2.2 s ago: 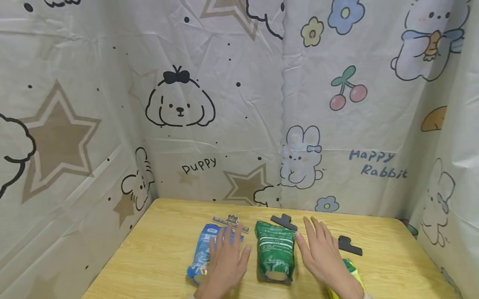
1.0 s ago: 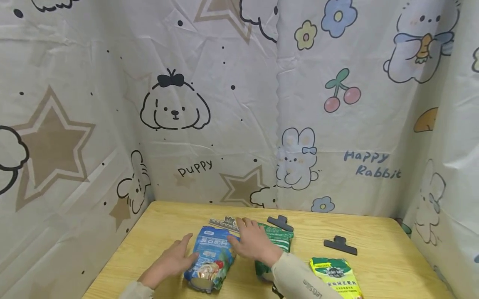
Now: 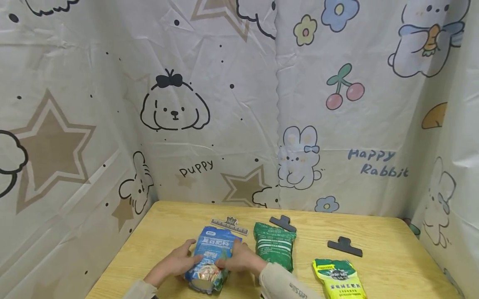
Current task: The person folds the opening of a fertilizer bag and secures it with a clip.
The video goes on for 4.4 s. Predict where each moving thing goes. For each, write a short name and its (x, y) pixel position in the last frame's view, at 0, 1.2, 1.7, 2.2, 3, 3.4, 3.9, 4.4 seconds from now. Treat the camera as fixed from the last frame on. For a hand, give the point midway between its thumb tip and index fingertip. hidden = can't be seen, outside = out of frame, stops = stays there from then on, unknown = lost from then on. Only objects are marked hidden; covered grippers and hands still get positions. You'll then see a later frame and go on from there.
blue fertilizer bag: (211, 258) (203, 263) (199, 264) (199, 260) (201, 258) (204, 252) (206, 248) (209, 243)
left hand: (196, 243) (188, 252) (184, 252) (186, 242) (185, 237) (182, 230) (181, 227) (183, 224)
right hand: (222, 246) (211, 251) (207, 250) (211, 240) (217, 232) (221, 226) (222, 221) (222, 216)

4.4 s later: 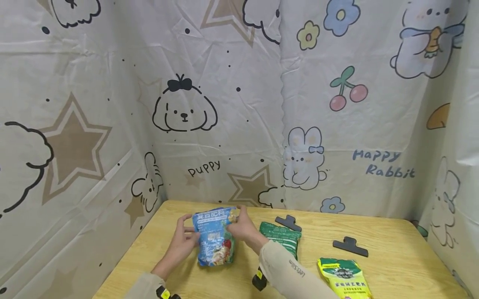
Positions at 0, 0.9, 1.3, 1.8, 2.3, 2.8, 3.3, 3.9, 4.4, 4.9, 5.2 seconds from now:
blue fertilizer bag: (216, 238) (214, 237) (213, 239) (213, 243) (213, 247) (213, 251) (213, 253) (212, 254) (212, 254) stops
left hand: (191, 221) (192, 222) (197, 223) (198, 223) (200, 226) (206, 229) (209, 229) (209, 230) (209, 232) stops
right hand: (228, 214) (223, 214) (219, 217) (217, 219) (217, 223) (214, 225) (212, 229) (211, 232) (213, 234) (214, 233) (217, 234)

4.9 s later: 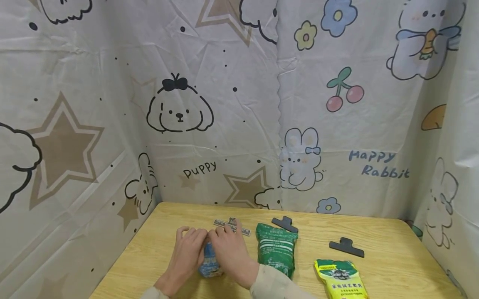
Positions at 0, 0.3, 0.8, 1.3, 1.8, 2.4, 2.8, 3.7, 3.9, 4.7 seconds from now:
blue fertilizer bag: (210, 257) (211, 256) (213, 257) (220, 257) (222, 257) (224, 257) (226, 257) (229, 256) (231, 257) (233, 259)
left hand: (204, 235) (206, 236) (207, 237) (209, 240) (200, 241) (204, 240) (202, 242) (222, 236) (234, 232) (239, 233)
right hand: (210, 235) (213, 236) (218, 236) (223, 238) (230, 236) (233, 235) (239, 237) (245, 236) stops

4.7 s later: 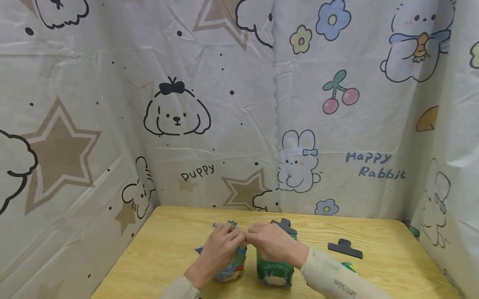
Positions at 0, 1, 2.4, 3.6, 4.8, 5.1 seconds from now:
left hand: (237, 236) (220, 241) (205, 242) (183, 250) (219, 237) (213, 242)
right hand: (243, 240) (246, 239) (247, 239) (260, 235) (253, 235) (248, 238)

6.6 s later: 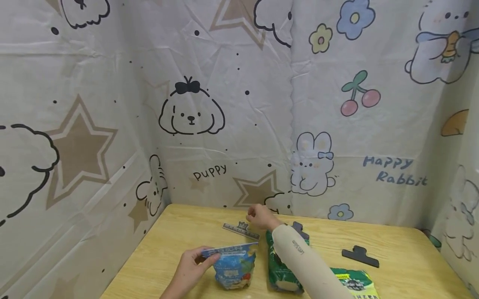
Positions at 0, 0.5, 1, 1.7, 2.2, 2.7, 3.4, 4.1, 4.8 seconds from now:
silver metal clip: (241, 230) (241, 229) (241, 231) (249, 212) (249, 205) (238, 218) (233, 231) (227, 247) (224, 252)
right hand: (242, 214) (240, 220) (240, 224) (246, 203) (246, 198) (237, 208) (232, 222) (225, 235) (223, 242)

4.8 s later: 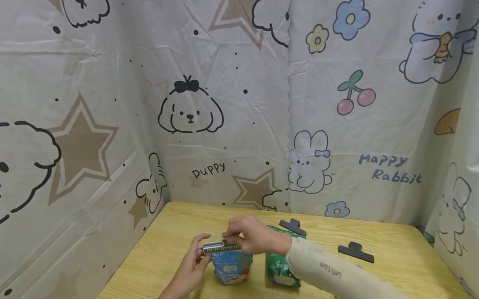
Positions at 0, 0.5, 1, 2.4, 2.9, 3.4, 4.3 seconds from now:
silver metal clip: (222, 246) (224, 244) (231, 243) stops
right hand: (221, 237) (221, 239) (239, 217) (247, 241) (247, 242) (245, 242) (254, 252)

